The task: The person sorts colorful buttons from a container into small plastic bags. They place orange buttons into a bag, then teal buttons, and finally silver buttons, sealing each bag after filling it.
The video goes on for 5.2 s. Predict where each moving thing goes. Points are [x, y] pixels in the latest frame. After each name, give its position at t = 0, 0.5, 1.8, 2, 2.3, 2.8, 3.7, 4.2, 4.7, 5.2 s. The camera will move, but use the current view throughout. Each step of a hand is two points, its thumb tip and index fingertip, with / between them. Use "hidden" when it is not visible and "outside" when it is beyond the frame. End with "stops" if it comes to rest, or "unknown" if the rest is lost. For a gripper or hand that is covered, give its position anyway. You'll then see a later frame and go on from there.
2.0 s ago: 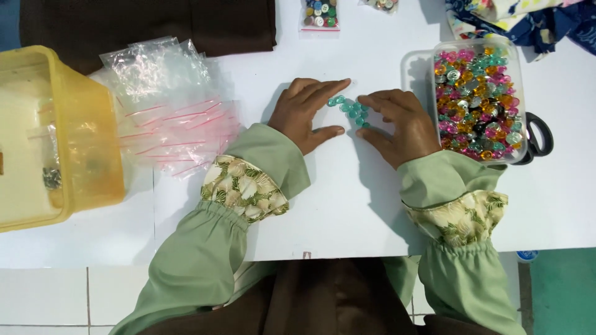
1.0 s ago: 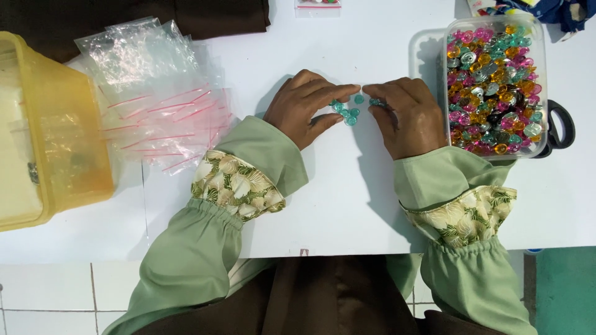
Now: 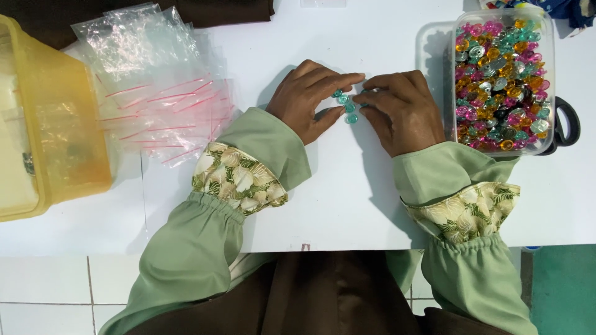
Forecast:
bunch of teal buttons: [347, 105] [349, 100] [357, 101] stops
left hand: [342, 109]/[360, 79] [337, 106]/[358, 80] [341, 102]/[357, 77] [350, 113]/[358, 82] [349, 110]/[358, 83] [346, 111]/[358, 80] [337, 98]/[355, 78] [336, 97]/[352, 73] [335, 101]/[355, 79] [345, 106]/[359, 79]
right hand: [362, 103]/[357, 96] [344, 122]/[349, 103] [368, 114]/[366, 85] [380, 100]/[371, 85] [374, 101]/[367, 90] [353, 115]/[358, 97] [359, 100]/[359, 82] [352, 109]/[358, 79] [366, 109]/[364, 80] [366, 103]/[359, 88]

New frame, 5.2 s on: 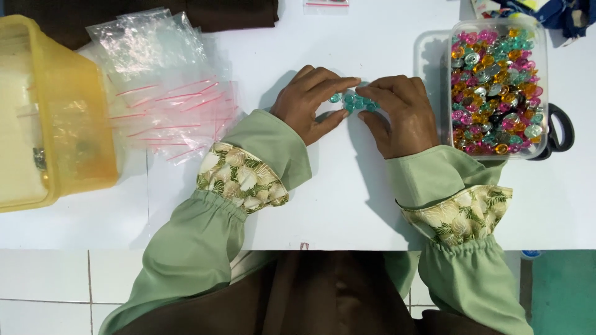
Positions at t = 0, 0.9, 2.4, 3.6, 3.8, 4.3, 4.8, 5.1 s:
bunch of teal buttons: [355, 101] [350, 108] [340, 105] stops
small clear zip bag with red seal: hidden hidden [191, 87] [295, 81] [302, 83] [301, 89] [299, 92] [304, 97]
left hand: [345, 109]/[359, 83] [347, 120]/[355, 104] [165, 122]/[129, 76] [293, 84]/[284, 83] [298, 90]/[288, 82] [292, 85]/[292, 81] [297, 89]/[289, 86] [303, 97]/[297, 96]
right hand: [366, 106]/[360, 91] [373, 100]/[365, 96] [208, 67]/[201, 64] [301, 95]/[295, 85] [306, 91]/[302, 79] [317, 86]/[314, 79] [303, 95]/[307, 97] [299, 108]/[302, 95]

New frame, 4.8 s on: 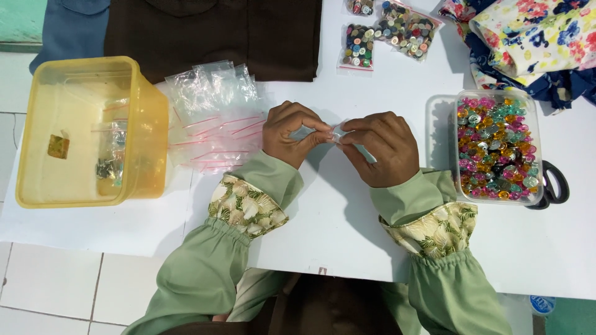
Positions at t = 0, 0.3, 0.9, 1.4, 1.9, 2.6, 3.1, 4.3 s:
bunch of teal buttons: [367, 148] [367, 148] [367, 148] [367, 148] [367, 148] [369, 146] [368, 148] [326, 143]
small clear zip bag with red seal: [336, 135] [341, 139] [328, 126] [329, 132] [322, 131] [343, 140] stops
left hand: [335, 133]/[330, 130] [340, 139]/[336, 138] [333, 134]/[327, 108] [342, 140]/[342, 108] [340, 135]/[339, 109] [363, 156]/[360, 124] [362, 154]/[356, 123] [357, 152]/[350, 119]
right hand: [339, 138]/[342, 139] [336, 147]/[339, 138] [351, 139]/[349, 125] [335, 151]/[334, 124] [342, 148]/[336, 132] [383, 148]/[377, 137] [387, 141]/[383, 138] [359, 161]/[353, 148]

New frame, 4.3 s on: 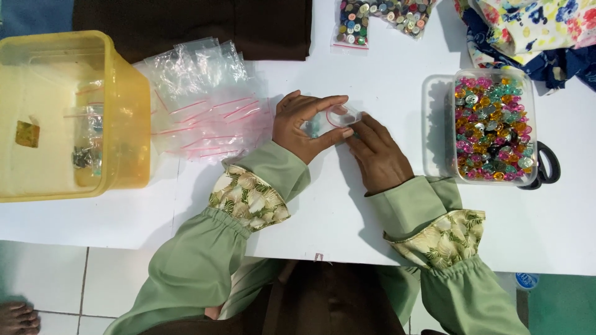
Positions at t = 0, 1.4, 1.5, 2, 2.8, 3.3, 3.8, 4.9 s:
bunch of teal buttons: [319, 125] [316, 125] [315, 125] [316, 129] [352, 123] [353, 111] [351, 115] [349, 101]
small clear zip bag with red seal: [332, 119] [332, 119] [332, 119] [332, 123] [361, 101] [358, 90] [353, 95] [343, 84]
left hand: [351, 134]/[345, 99] [353, 133]/[346, 97] [350, 132]/[344, 97] [351, 137]/[346, 100] [348, 132]/[343, 92] [348, 120]/[344, 98] [344, 116]/[343, 101] [350, 128]/[342, 96]
right hand: [353, 144]/[346, 131] [374, 117]/[364, 110] [381, 131]/[376, 121] [375, 117]/[369, 111] [362, 114]/[369, 109] [348, 124]/[358, 109] [345, 126]/[355, 119] [358, 111]/[356, 98]

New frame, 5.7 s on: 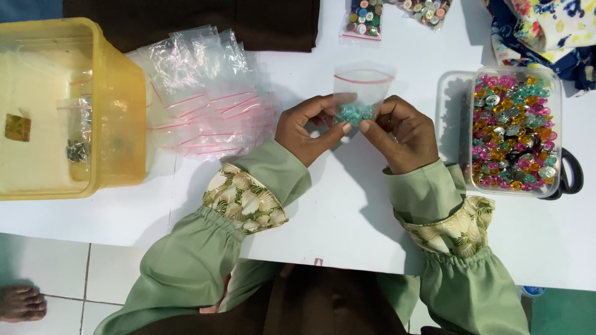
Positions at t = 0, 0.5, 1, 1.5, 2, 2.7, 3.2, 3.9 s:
bunch of teal buttons: [354, 114] [351, 121] [348, 122] [355, 114] [353, 120] [355, 128] [351, 130] [348, 130]
small clear zip bag with red seal: [359, 96] [362, 98] [357, 96] [355, 87] [344, 98] [366, 105] [353, 119] [350, 121]
left hand: [350, 126]/[347, 102] [352, 129]/[348, 116] [354, 130]/[349, 113] [348, 122]/[346, 112] [347, 118]/[348, 114] [355, 132]/[351, 112] [343, 114]/[342, 103] [340, 113]/[341, 110]
right hand: [356, 123]/[364, 119] [366, 117]/[368, 117] [365, 116]/[364, 118] [363, 120]/[365, 117] [357, 124]/[361, 121] [370, 114]/[367, 119] [375, 111]/[375, 109] [373, 111]/[373, 112]

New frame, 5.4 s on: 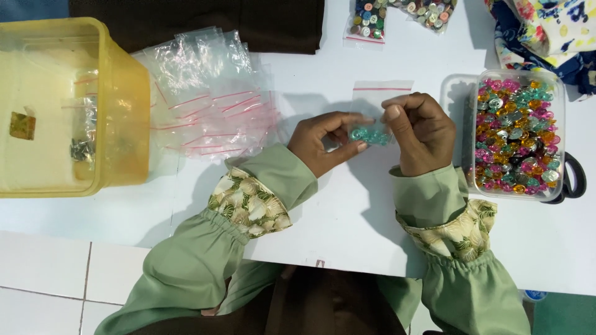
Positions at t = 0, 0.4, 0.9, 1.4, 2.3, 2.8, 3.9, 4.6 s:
bunch of teal buttons: [370, 136] [357, 121] [361, 123] [356, 139] [354, 136] [360, 144] [352, 146] [8, 183]
small clear zip bag with red seal: [378, 113] [361, 96] [361, 99] [366, 119] [357, 124] [361, 128] [360, 121] outside
left hand: [364, 147]/[363, 120] [358, 137]/[355, 107] [355, 127]/[354, 101] [347, 117]/[350, 106] [341, 112]/[349, 112] [346, 121]/[357, 106] [349, 136]/[354, 105] outside
right hand: [390, 107]/[385, 106] [362, 127]/[373, 109] [359, 129]/[370, 108] [366, 121]/[368, 112] [386, 110]/[379, 114] [394, 107]/[383, 120] [356, 127]/[359, 122] [5, 149]/outside

